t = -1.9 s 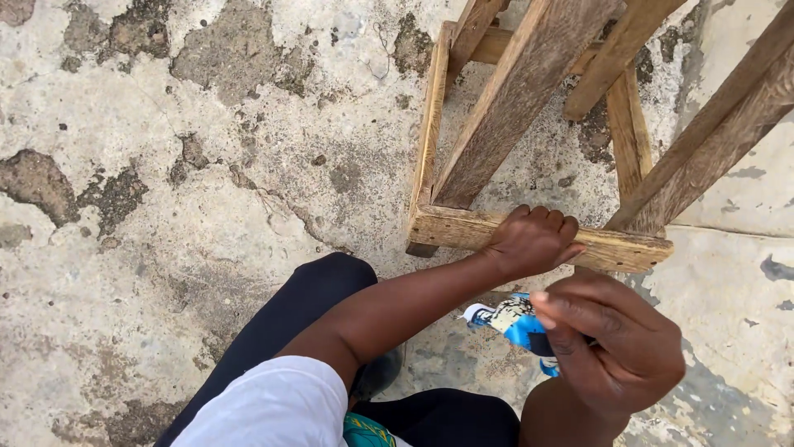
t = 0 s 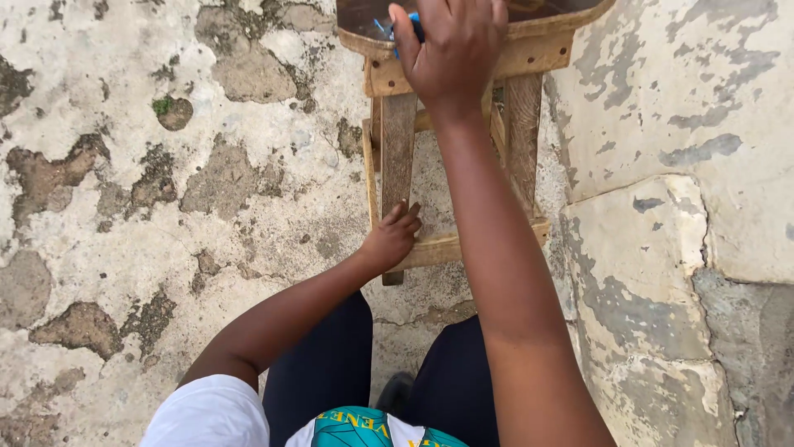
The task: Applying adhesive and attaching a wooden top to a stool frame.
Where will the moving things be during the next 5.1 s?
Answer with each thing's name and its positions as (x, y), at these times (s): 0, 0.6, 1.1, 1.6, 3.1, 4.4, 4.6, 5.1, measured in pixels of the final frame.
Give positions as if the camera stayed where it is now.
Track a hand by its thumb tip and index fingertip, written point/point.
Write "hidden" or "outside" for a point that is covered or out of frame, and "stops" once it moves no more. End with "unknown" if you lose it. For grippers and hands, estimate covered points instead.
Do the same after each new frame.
wooden stool with dark brown printed top: (462, 106) (465, 100) (464, 115) hidden (471, 172) (480, 180) stops
crumpled blue and white adhesive tube: hidden (417, 59) (415, 65) hidden (459, 271) (460, 286) stops
left hand: (403, 241)/(402, 233) (413, 227)/(406, 228) (420, 228)/(421, 229) (368, 229)/(367, 230) (392, 276)/(392, 275) (394, 269)/(398, 263) stops

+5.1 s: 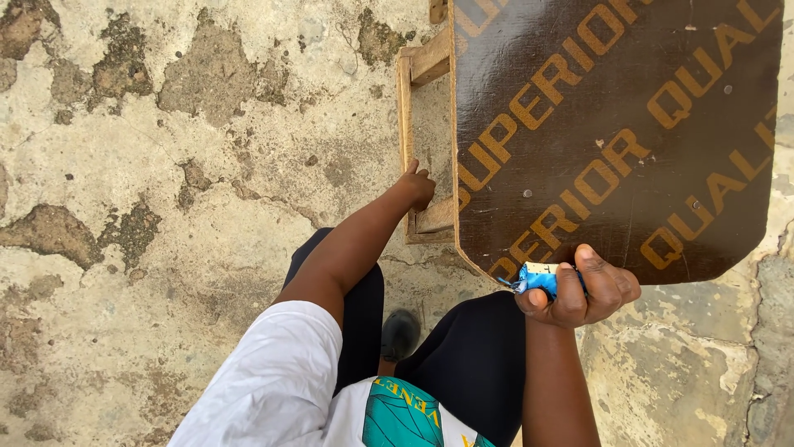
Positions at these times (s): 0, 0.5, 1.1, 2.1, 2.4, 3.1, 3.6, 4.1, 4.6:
wooden stool with dark brown printed top: (589, 139) (585, 144) (580, 137) (574, 149) (581, 145) (592, 140) (608, 150) (688, 143) (690, 124)
crumpled blue and white adhesive tube: (537, 279) (542, 277) (546, 282) (546, 267) (546, 272) (628, 257) (718, 260) (778, 244) (767, 271)
left hand: (414, 205)/(420, 200) (416, 198)/(428, 183) (327, 120)/(328, 123) (402, 197)/(411, 192) (407, 211)/(415, 212) (412, 246)/(436, 222) (468, 262)/(482, 240) (607, 185)/(680, 153) (632, 135)/(746, 100)
right hand: (542, 297)/(557, 267) (545, 296)/(561, 264) (553, 301)/(566, 269) (553, 283)/(568, 253) (551, 289)/(569, 258) (638, 283)/(656, 242) (745, 273)/(739, 236) outside outside

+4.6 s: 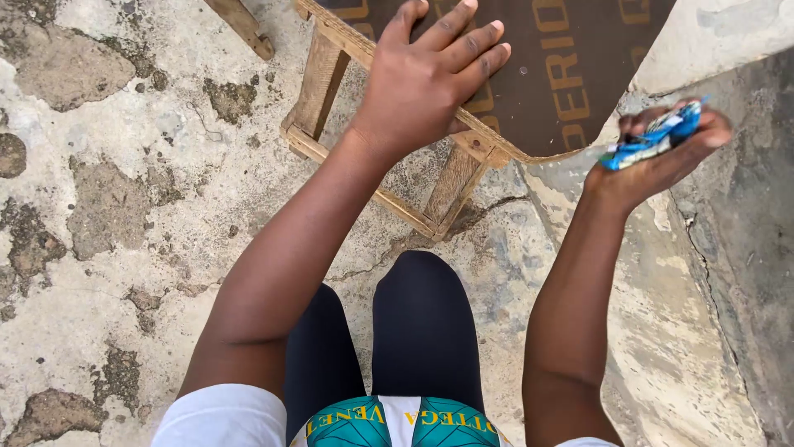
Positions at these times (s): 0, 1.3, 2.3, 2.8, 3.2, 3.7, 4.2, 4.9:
wooden stool with dark brown printed top: (484, 81) (474, 67) (478, 11) outside outside outside outside (480, 8)
crumpled blue and white adhesive tube: (654, 137) (449, 229) (553, 21) (608, 23) outside outside outside (599, 76)
left hand: (458, 110)/(499, 45) (458, 116)/(480, 70) (463, 110)/(487, 87) (474, 141)/(497, 95) (464, 36)/outside (417, 15)/outside outside outside
right hand: (706, 141)/(677, 121) (448, 230)/(455, 227) (551, 23)/outside (591, 30)/outside outside outside outside (588, 45)/(607, 53)

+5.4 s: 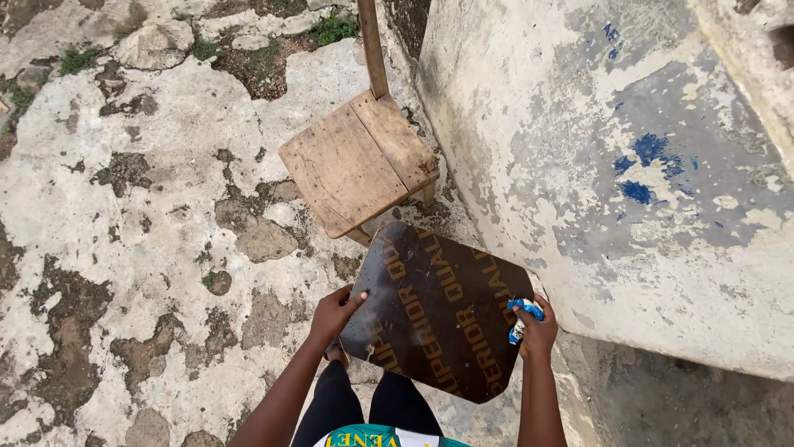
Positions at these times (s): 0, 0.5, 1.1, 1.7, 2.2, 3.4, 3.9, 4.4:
wooden stool with dark brown printed top: (437, 310) (383, 230) (330, 116) (312, 76) (282, 61) (249, 41) (218, 28) (250, 30)
crumpled blue and white adhesive tube: (522, 317) (530, 214) (512, 139) (475, 96) (458, 79) (443, 38) outside (294, 110)
left hand: (366, 300)/(350, 291) (242, 209)/(263, 197) (103, 8)/(174, 28) outside outside outside (203, 27)/outside outside
right hand: (516, 311)/(533, 298) (516, 208)/(536, 184) (520, 118)/(524, 105) (468, 91)/(480, 81) (451, 73)/(467, 64) (425, 44)/(468, 25) outside (304, 120)/(315, 99)

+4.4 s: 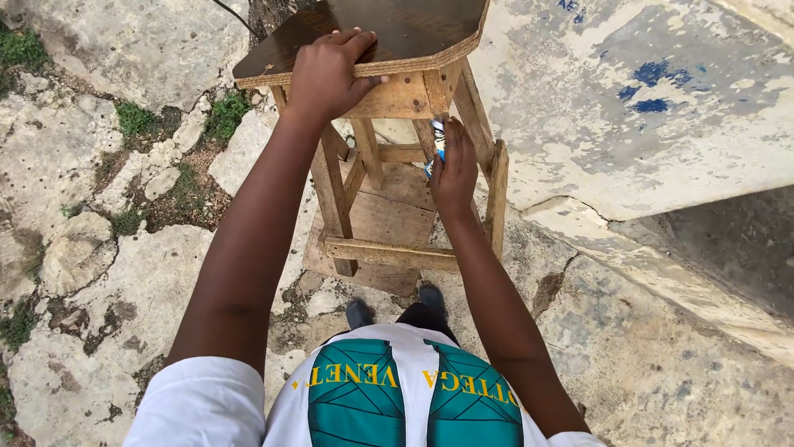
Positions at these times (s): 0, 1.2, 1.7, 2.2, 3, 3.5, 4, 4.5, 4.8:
wooden stool with dark brown printed top: (391, 112) (349, 125) hidden hidden (350, 124) (356, 118) (377, 116) (389, 114) (405, 110)
crumpled blue and white adhesive tube: (437, 144) (433, 206) (423, 224) (376, 242) (354, 248) (414, 226) (466, 202) (503, 193) (492, 197)
left hand: (387, 83)/(369, 35) (331, 68)/(295, 32) unknown
right hand: (443, 149)/(453, 122) (433, 199)/(446, 179) (423, 237)/(421, 227) (383, 261)/(372, 251) (362, 265)/(355, 256) (414, 246)/(403, 239) (465, 224)/(454, 212) (498, 213)/(491, 197) (494, 215)/(484, 203)

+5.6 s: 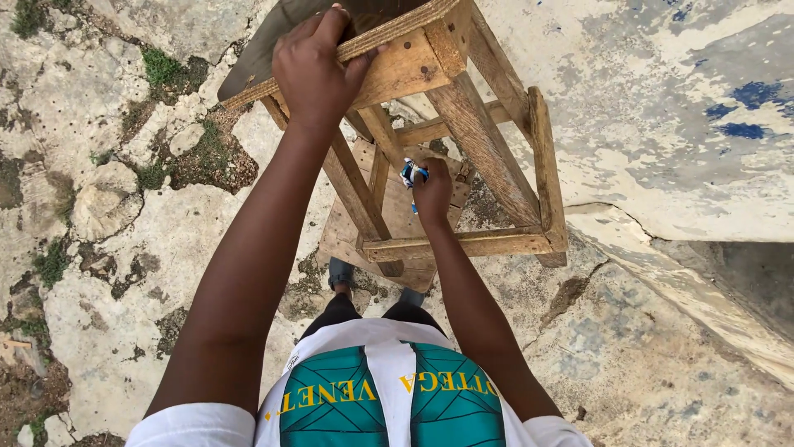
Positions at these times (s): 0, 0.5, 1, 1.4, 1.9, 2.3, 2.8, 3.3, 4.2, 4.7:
wooden stool with dark brown printed top: (409, 118) (393, 96) (427, 74) (431, 69) (427, 64) (429, 64) (424, 62) (415, 64) (399, 69) (374, 76)
crumpled blue and white adhesive tube: (412, 176) (368, 200) (397, 188) (401, 180) (398, 197) (395, 183) (390, 181) (389, 206) (409, 183) (415, 203)
left hand: (378, 43)/(349, 15) (349, 58)/(329, 25) (389, 47)/(376, 16) (397, 45)/(385, 16) (421, 85)/(423, 26) (411, 84)/(412, 22) (417, 83)/(419, 24) (411, 85)/(410, 29) (399, 78)/(396, 24) (381, 79)/(373, 15)
right hand: (418, 172)/(420, 164) (367, 199)/(364, 190) (398, 181)/(402, 177) (410, 176)/(410, 175) (403, 178)/(406, 182) (404, 167)/(406, 172) (389, 165)/(390, 171) (388, 188)/(389, 192) (406, 167)/(406, 167) (401, 179)/(400, 177)

